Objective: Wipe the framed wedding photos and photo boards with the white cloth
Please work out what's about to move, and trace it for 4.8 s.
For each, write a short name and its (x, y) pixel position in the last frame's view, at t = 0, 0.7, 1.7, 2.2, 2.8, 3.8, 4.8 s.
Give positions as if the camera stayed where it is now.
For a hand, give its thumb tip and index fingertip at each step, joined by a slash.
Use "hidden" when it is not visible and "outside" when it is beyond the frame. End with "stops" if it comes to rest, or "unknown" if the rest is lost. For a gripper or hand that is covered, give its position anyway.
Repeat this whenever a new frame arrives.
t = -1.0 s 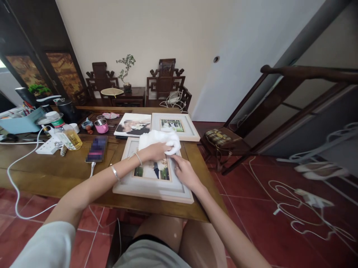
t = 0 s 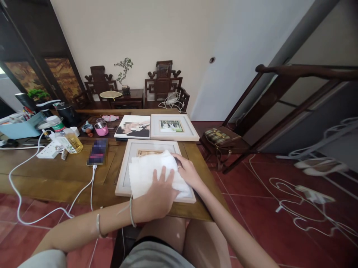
white cloth: (157, 173) (128, 150) (133, 142) (141, 178) (140, 167) (151, 161) (147, 163)
left hand: (171, 196)/(177, 192) (129, 165)/(140, 159) (134, 157)/(144, 151) (141, 200)/(159, 195) (150, 188)/(159, 182) (163, 182)/(170, 175) (153, 180)/(160, 177)
right hand: (181, 168)/(167, 156) (181, 169)/(167, 156) (181, 169)/(167, 156) (180, 168)/(166, 156) (180, 168)/(166, 156) (179, 154)/(169, 151) (172, 162)/(166, 153)

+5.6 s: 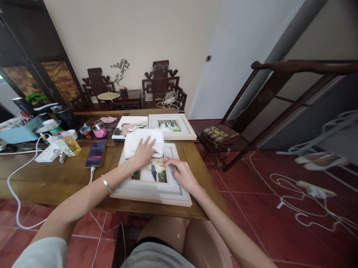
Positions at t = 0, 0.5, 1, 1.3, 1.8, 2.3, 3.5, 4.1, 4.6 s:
white cloth: (144, 142) (118, 166) (128, 149) (131, 165) (128, 146) (126, 180) (130, 175) (131, 175) (133, 144)
left hand: (148, 154)/(152, 154) (123, 183)/(131, 180) (135, 163)/(144, 157) (135, 185)/(147, 179) (129, 158)/(140, 154) (124, 197)/(141, 187) (135, 196)/(149, 185) (139, 195)/(149, 186) (143, 156)/(151, 147)
right hand: (177, 172)/(164, 167) (178, 169)/(164, 165) (167, 167)/(162, 158) (167, 166)/(161, 158) (176, 172)/(162, 159) (176, 170)/(160, 159) (179, 166)/(163, 158) (175, 165)/(163, 159) (178, 168)/(164, 160)

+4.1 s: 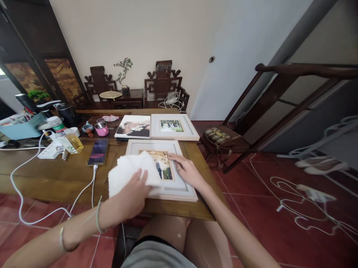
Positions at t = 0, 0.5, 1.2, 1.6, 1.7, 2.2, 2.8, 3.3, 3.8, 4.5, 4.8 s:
white cloth: (134, 173) (136, 142) (147, 171) (133, 148) (135, 158) (135, 151) (153, 175) (157, 163) (145, 149) (134, 143) (124, 165)
left hand: (142, 194)/(152, 185) (146, 155)/(154, 146) (156, 190)/(165, 182) (141, 159)/(151, 153) (143, 173)/(156, 165) (143, 165)/(152, 157) (157, 196)/(168, 191) (163, 183)/(174, 180) (154, 163)/(164, 157) (135, 153)/(144, 152) (123, 183)/(141, 179)
right hand: (178, 165)/(166, 159) (181, 168)/(167, 159) (181, 168)/(166, 159) (180, 167)/(166, 158) (180, 168)/(166, 158) (180, 168)/(166, 158) (180, 167)/(167, 156) (179, 159)/(173, 148) (177, 165)/(166, 155) (181, 169)/(166, 162) (181, 170)/(167, 162)

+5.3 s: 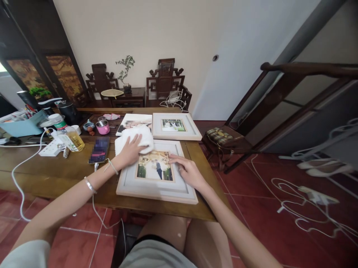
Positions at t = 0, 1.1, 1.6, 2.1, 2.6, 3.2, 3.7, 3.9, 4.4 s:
white cloth: (134, 140) (136, 150) (140, 149) (140, 147) (142, 168) (143, 161) (147, 153) (160, 145) (134, 144)
left hand: (135, 154)/(148, 147) (138, 165)/(149, 161) (140, 163)/(151, 156) (138, 162)/(152, 159) (143, 191)/(158, 180) (144, 180)/(159, 176) (151, 169)/(164, 161) (159, 157)/(171, 154) (138, 153)/(145, 152)

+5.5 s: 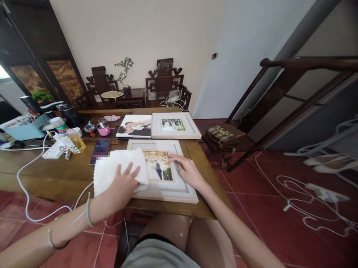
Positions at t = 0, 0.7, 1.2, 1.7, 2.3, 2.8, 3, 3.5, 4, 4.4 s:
white cloth: (121, 170) (117, 172) (133, 145) (139, 185) (143, 153) (151, 146) (154, 146) (156, 170) (152, 144) (127, 146)
left hand: (129, 190)/(137, 188) (119, 195)/(130, 190) (137, 160)/(147, 153) (146, 211)/(161, 198) (152, 169)/(160, 164) (165, 163)/(170, 156) (167, 161)/(173, 157) (161, 186)/(172, 189) (160, 156)/(168, 154) (128, 161)/(139, 158)
right hand: (182, 168)/(168, 163) (181, 168)/(167, 163) (182, 169)/(168, 163) (183, 168)/(168, 163) (183, 164)/(170, 159) (182, 160)/(174, 149) (183, 162)/(175, 147) (180, 162)/(171, 151) (182, 165)/(171, 148) (182, 165)/(169, 153)

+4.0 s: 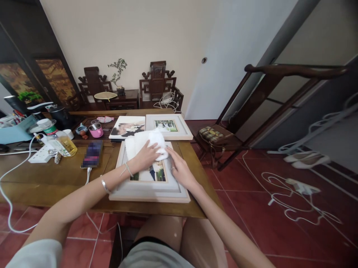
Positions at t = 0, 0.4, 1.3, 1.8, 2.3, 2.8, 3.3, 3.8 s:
white cloth: (145, 145) (120, 148) (135, 165) (127, 159) (124, 161) (127, 149) (118, 160) (124, 150)
left hand: (154, 158)/(161, 155) (122, 163)/(133, 160) (131, 180)/(149, 180) (125, 175)/(128, 176) (136, 178)/(137, 176) (120, 159)/(127, 155) (113, 139)/(115, 143) (111, 137)/(108, 150)
right hand: (174, 166)/(164, 149) (174, 166)/(162, 155) (174, 166)/(163, 158) (174, 166)/(163, 158) (174, 165)/(163, 158) (167, 161)/(165, 152) (138, 131)/(135, 133) (148, 140)/(148, 134)

